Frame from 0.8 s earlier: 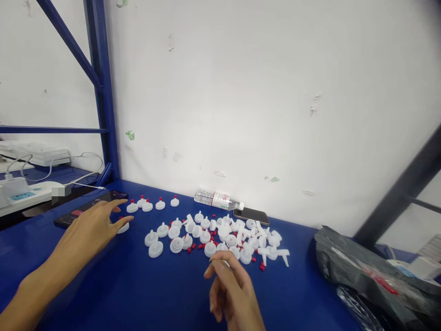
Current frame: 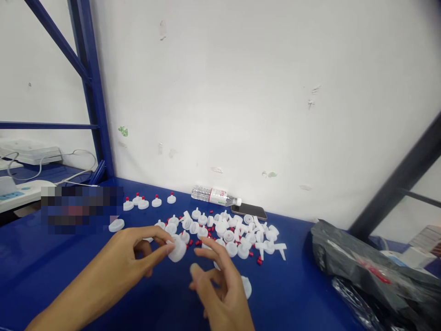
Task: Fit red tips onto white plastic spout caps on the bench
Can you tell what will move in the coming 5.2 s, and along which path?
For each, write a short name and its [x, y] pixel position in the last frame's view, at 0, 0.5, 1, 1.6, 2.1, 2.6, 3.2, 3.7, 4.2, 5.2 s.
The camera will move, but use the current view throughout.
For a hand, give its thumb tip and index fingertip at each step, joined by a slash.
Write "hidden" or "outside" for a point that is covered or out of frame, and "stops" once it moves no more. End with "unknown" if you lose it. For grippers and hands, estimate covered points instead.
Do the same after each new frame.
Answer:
white plastic spout cap: [176, 248] [221, 255] [219, 257] [215, 258] [209, 258] [194, 265] [197, 264] [198, 263] [138, 219] [134, 228]
small red tip: hidden hidden hidden [175, 253] [178, 248] [180, 241] [189, 251] [193, 251] hidden hidden
left hand: [175, 245]/[172, 248] [178, 254]/[187, 249] [177, 255]/[181, 259] [169, 253]/[175, 255] [180, 248]/[178, 253] [188, 242]/[182, 242] [193, 251]/[191, 251] [198, 253]/[196, 245] [140, 211]/[136, 213] [134, 220]/[139, 214]
right hand: [194, 263]/[201, 246] [214, 251]/[215, 243] [210, 253]/[211, 246] [206, 256]/[209, 248] [201, 258]/[205, 248] [188, 271]/[192, 256] [190, 266]/[191, 253] [193, 265]/[197, 245] [204, 255]/[202, 245] [205, 256]/[197, 252]

